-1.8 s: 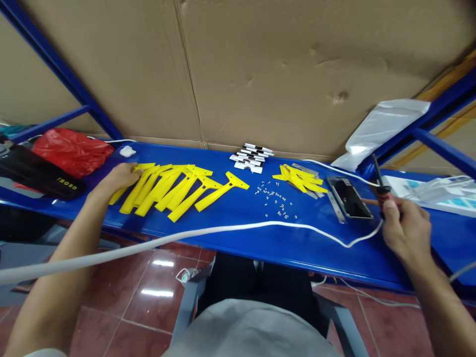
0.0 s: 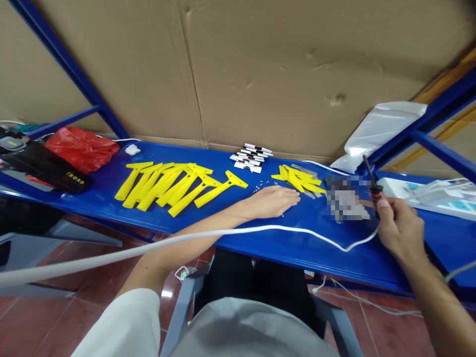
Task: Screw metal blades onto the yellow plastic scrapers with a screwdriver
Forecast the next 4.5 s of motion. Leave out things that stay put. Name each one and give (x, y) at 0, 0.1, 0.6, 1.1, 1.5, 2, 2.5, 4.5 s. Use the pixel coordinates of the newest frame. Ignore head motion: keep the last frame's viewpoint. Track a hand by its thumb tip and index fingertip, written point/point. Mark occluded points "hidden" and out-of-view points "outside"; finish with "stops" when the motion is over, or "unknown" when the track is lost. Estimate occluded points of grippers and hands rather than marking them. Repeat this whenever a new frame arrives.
red and black screwdriver: (376, 190) (376, 191) (371, 194) (374, 194) (368, 193) (362, 192) (375, 191) (373, 188)
left hand: (290, 203)/(300, 203) (295, 203)/(301, 202) (300, 208)/(304, 206) (296, 189)/(299, 176) (286, 177)/(292, 175) (287, 170)/(293, 163) (258, 154)/(258, 146) (211, 211)/(220, 198)
right hand: (379, 205)/(376, 205) (378, 204)/(374, 204) (373, 206)/(368, 208) (378, 210)/(372, 208) (373, 208)/(363, 203) (365, 205)/(358, 200) (375, 204)/(371, 203) (377, 205)/(370, 200)

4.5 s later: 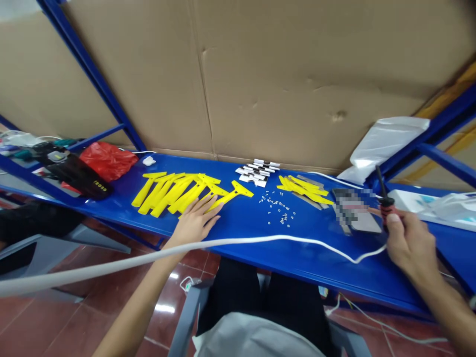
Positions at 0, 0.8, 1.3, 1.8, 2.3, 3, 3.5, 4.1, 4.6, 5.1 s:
red and black screwdriver: (387, 201) (390, 206) (390, 212) (371, 199) (371, 195) (373, 197) (376, 194) (368, 193) (370, 193) (370, 197)
left hand: (221, 219)/(229, 207) (221, 215)/(230, 206) (219, 212)/(225, 201) (218, 211)/(223, 200) (217, 210)/(222, 200) (213, 209)/(217, 200) stops
right hand: (392, 220)/(385, 214) (394, 224)/(390, 223) (391, 225)/(386, 221) (376, 209)/(373, 210) (372, 203)/(369, 203) (374, 208)/(373, 209) (377, 202)/(374, 202) (370, 200)/(361, 200) (371, 201)/(368, 203) (374, 207)/(371, 208)

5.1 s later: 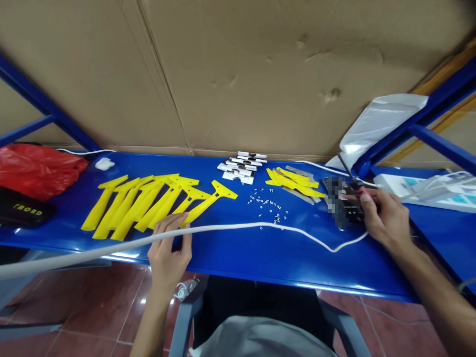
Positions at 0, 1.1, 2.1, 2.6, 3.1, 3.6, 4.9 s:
red and black screwdriver: (357, 185) (356, 193) (374, 207) (376, 203) (381, 202) (383, 201) (375, 190)
yellow plastic scraper: (205, 204) (205, 204) (205, 204) (205, 204) (204, 189) (215, 163) (248, 202)
left hand: (189, 225)/(193, 216) (189, 225)/(191, 216) (189, 225)/(191, 215) (200, 213)/(199, 201) (198, 203)/(192, 195) (229, 188)/(215, 175) (265, 178)/(263, 180)
right hand: (362, 197)/(357, 196) (362, 203)/(357, 200) (380, 219)/(375, 213) (382, 219)/(376, 214) (385, 216)/(378, 212) (389, 217)/(382, 214) (378, 206)/(374, 205)

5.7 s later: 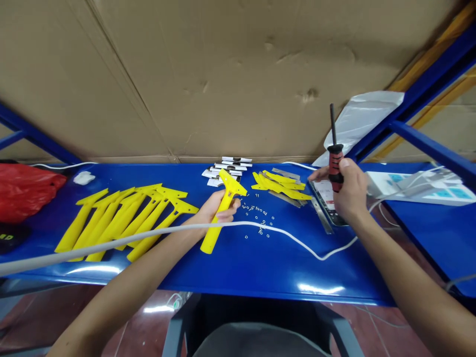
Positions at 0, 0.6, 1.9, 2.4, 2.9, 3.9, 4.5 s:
red and black screwdriver: (335, 153) (291, 187) (270, 207) (291, 183) (283, 169) (279, 168) (316, 170)
yellow plastic scraper: (221, 210) (219, 205) (226, 210) (227, 213) (225, 213) (191, 232) (190, 237)
left hand: (234, 189)/(234, 199) (216, 170)/(238, 177) (228, 171)/(242, 186) (233, 173)/(245, 190) (235, 173)/(244, 193) (211, 219)/(203, 205) (86, 177)/(80, 177)
right hand: (337, 160)/(326, 173) (279, 198)/(298, 202) (268, 213)/(275, 212) (288, 190)/(292, 188) (282, 177)/(290, 176) (281, 180)/(287, 177) (305, 178)/(321, 182)

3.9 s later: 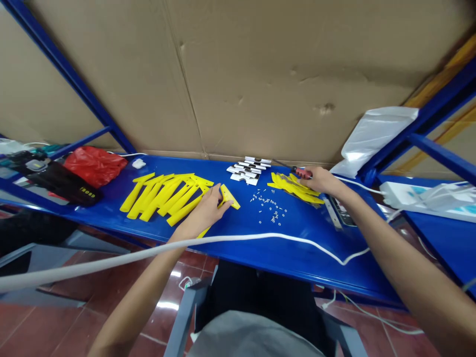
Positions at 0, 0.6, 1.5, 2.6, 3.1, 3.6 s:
red and black screwdriver: (296, 171) (329, 170) (341, 174) (347, 174) (342, 174) (340, 176)
crumpled white tissue: (138, 164) (141, 162) (234, 285) hidden (277, 273) (172, 213)
left hand: (233, 201)/(227, 191) (145, 160)/(141, 159) (230, 248)/(225, 259) unknown
right hand: (298, 181)/(303, 179) (318, 175)/(334, 182) (326, 184)/(344, 188) (331, 184)/(345, 186) (330, 184)/(346, 188) (327, 183)/(341, 188)

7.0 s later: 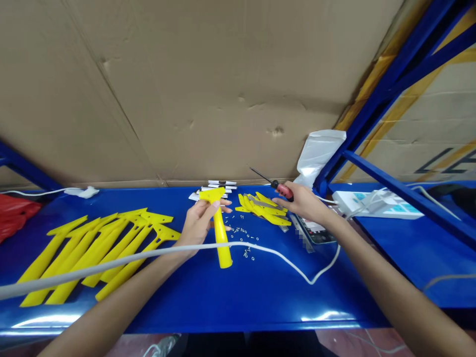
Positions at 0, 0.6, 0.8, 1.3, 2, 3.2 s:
red and black screwdriver: (277, 185) (282, 201) (284, 202) (281, 205) (283, 205) (294, 157)
yellow plastic scraper: (219, 224) (217, 229) (216, 228) (214, 230) (216, 225) (215, 242)
thin metal blade: (301, 233) (301, 233) (301, 233) (301, 233) (301, 233) (274, 205)
left hand: (223, 200)/(225, 198) (224, 204)/(227, 207) (223, 205)/(228, 207) (229, 212)/(223, 192) (225, 210)/(224, 191) (238, 224)/(237, 215)
right hand: (273, 199)/(287, 197) (288, 223)/(290, 208) (293, 224)/(293, 210) (294, 222)/(294, 215) (293, 220)/(294, 213) (276, 185)/(287, 179)

